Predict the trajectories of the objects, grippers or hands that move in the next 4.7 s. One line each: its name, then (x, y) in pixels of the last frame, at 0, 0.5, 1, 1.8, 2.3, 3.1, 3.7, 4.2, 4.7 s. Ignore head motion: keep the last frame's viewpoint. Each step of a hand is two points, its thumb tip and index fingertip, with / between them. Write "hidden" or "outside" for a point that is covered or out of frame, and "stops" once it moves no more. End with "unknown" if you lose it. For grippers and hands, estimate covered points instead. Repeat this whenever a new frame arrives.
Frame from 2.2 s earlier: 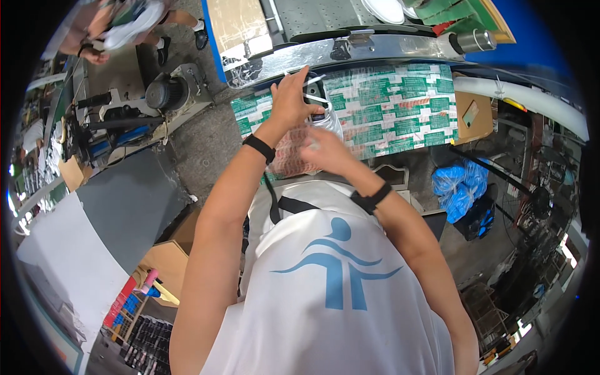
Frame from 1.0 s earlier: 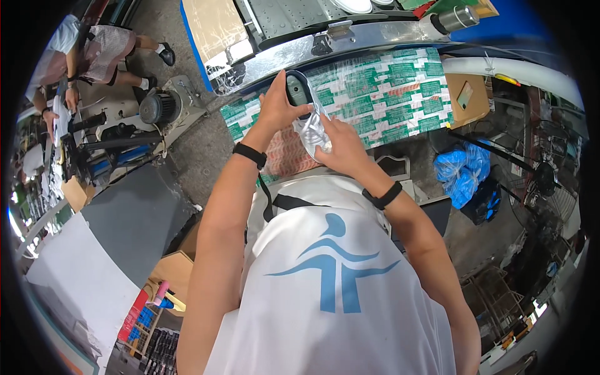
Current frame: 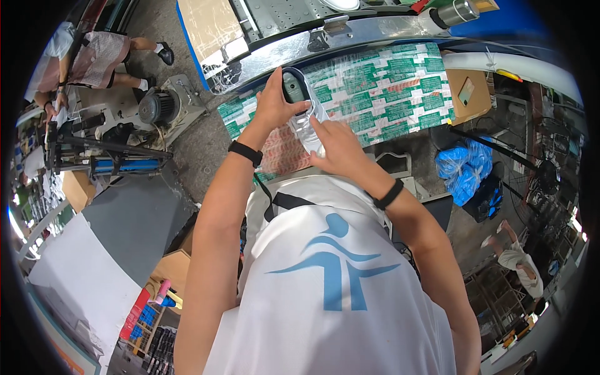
white sneaker with green last: (303, 112) (306, 115) (228, 115) (199, 22) (199, 22) (199, 22) hidden hidden hidden
white sneaker with green last: (341, 4) (341, 4) (341, 4) outside outside (297, 114) (297, 127) (299, 129) (309, 129)
white-handled lace hook tool: hidden hidden hidden hidden hidden (343, 148) (324, 156) (307, 163) (339, 186)
left hand: (308, 106)/(279, 68) (324, 109)/(286, 96) (219, 115)/(206, 103) outside outside (270, 96)/(249, 83) (309, 125)/(314, 78) (309, 128)/(309, 76) (306, 122)/(305, 77)
right hand: (318, 155)/(317, 121) (326, 124)/(334, 115) (333, 135)/(328, 133) (353, 136)/(354, 128) (363, 141)/(363, 132) (333, 154)/(338, 125) (303, 164)/(308, 133) (299, 171)/(302, 145) (328, 190)/(335, 158)

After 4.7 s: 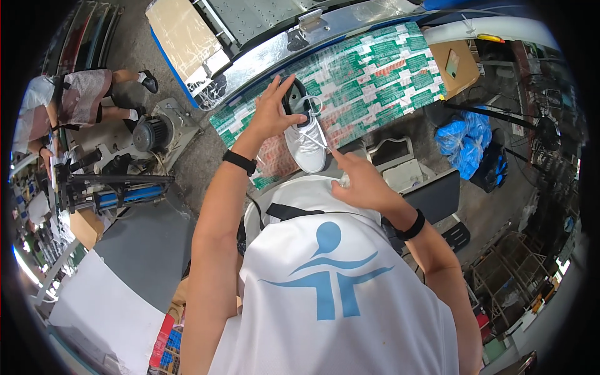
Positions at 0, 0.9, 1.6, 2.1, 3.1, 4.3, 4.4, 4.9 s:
white sneaker with green last: (304, 127) (303, 127) (303, 123) (300, 126) (191, 34) (184, 41) stops
white sneaker with green last: outside outside outside outside outside (290, 133) (301, 128) (312, 120)
white-handled lace hook tool: (344, 179) (335, 170) (306, 160) (331, 153) (370, 141) (359, 127) (353, 127) (341, 154)
left hand: (301, 122)/(292, 77) (303, 119)/(294, 75) (305, 120)/(295, 74) (309, 130)/(274, 110) (200, 22)/(176, 7) (305, 137)/(281, 119) (317, 133)/(289, 114) (306, 120)/(302, 112)
right hand: (334, 185)/(335, 152) (328, 174)/(328, 142) (302, 171)/(303, 142) (320, 118)/(314, 124) (366, 121)/(356, 126) (354, 109)/(342, 111) (347, 111)/(336, 111) (332, 162)/(330, 134)

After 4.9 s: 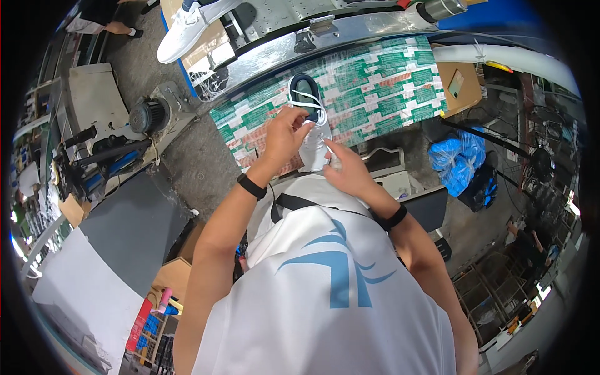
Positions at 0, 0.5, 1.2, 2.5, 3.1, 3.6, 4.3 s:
white sneaker with green last: (310, 122) (310, 122) (309, 123) (313, 124) (315, 125) (301, 122) (190, 20)
white-handled lace hook tool: (335, 160) (332, 159) (328, 157) (330, 173) (340, 161) (347, 155) (355, 148)
left hand: (305, 122)/(302, 114) (243, 65)/(230, 59) (308, 118)/(305, 78) (312, 115)/(309, 77) (322, 119)/(313, 73) (301, 123)/(277, 113) (190, 18)/(181, 2)
right hand: (325, 167)/(327, 139) (307, 159)/(309, 124) (317, 173)/(314, 149) (324, 172)/(327, 140) (334, 169)/(328, 143) (318, 147)/(309, 128) (347, 131)/(338, 125)

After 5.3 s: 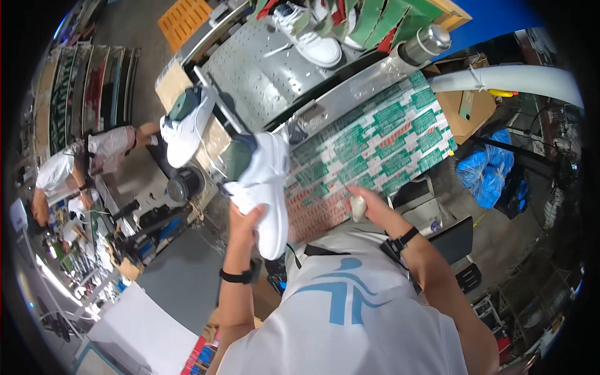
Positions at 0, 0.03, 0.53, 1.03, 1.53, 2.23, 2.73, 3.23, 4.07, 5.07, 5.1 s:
white sneaker with green last: (263, 190) (270, 201) (314, 199) (313, 197) (314, 199) (318, 200) (323, 205) (315, 212) (312, 207) (308, 204) (306, 206)
white-handled lace hook tool: (357, 206) (356, 206) (344, 222) hidden hidden (345, 219) hidden hidden hidden hidden hidden
left hand: (259, 199)/(247, 179) (271, 215)/(256, 194) (299, 191)/(274, 176) (313, 194)/(302, 161) (310, 193)/(301, 157) (320, 194)/(306, 158) (336, 181)/(321, 151) (302, 190)/(295, 175) (307, 211)/(284, 173) (311, 215)/(282, 190) (311, 214)/(282, 194)
right hand: (353, 187)/(345, 189) (351, 186)/(343, 188) (337, 231)/(335, 208) (311, 226)/(311, 204) (318, 253)/(312, 231) (341, 222)/(341, 196) (340, 237)/(337, 210) (367, 238)/(360, 216) (320, 245)/(312, 222) (320, 218)/(322, 192) (316, 222)/(318, 195)

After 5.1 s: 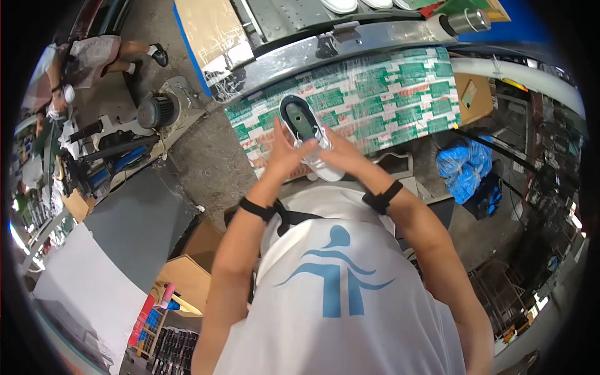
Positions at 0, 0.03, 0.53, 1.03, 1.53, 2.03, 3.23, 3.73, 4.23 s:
white sneaker with green last: (310, 137) (307, 140) (273, 135) (216, 2) (207, 13) stops
white sneaker with green last: (339, 5) (339, 5) (339, 5) (339, 5) outside (298, 63) (322, 132) (327, 141) (328, 139)
white-handled lace hook tool: hidden hidden (345, 136) (375, 159) (380, 169) (375, 160) hidden hidden hidden
left hand: (319, 144)/(286, 113) (317, 144)/(284, 118) (271, 146)/(256, 138) (206, 2)/outside outside (286, 80)/(274, 65) (316, 123)/(320, 83) (315, 120)/(316, 83) (321, 120)/(316, 84)
right hand: (325, 151)/(330, 126) (319, 156)/(324, 129) (341, 141)/(334, 123) (369, 143)/(364, 134) (384, 154)/(376, 147) (374, 141)/(366, 145) (315, 164)/(317, 135) (311, 197)/(309, 171) (330, 156)/(337, 126)

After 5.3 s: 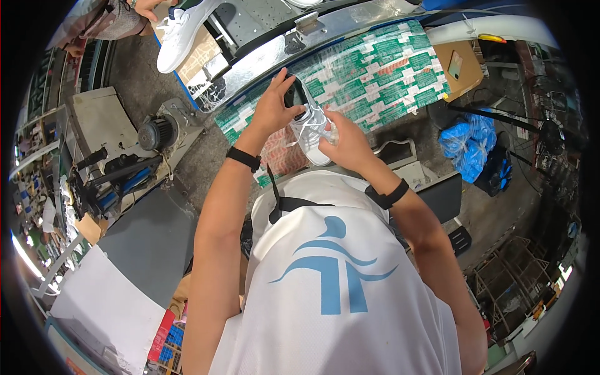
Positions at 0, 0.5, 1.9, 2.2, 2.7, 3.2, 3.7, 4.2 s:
white sneaker with green last: (307, 122) (308, 122) (312, 121) (315, 127) (298, 122) (224, 62) (188, 42) (200, 30)
white-handled lace hook tool: (331, 132) (326, 139) (328, 148) (343, 135) (311, 132) hidden hidden hidden
left hand: (303, 110)/(293, 78) (303, 109)/(293, 76) (308, 110)/(295, 76) (310, 114)/(292, 82) (293, 126)/(277, 120) (214, 65)/(186, 53) (212, 6)/outside outside
right hand: (322, 142)/(326, 114) (320, 148)/(324, 121) (323, 153)/(321, 124) (347, 142)/(340, 121) (322, 135)/(304, 127) (355, 102)/(351, 93) (350, 113)/(353, 104) (352, 113)/(353, 103)

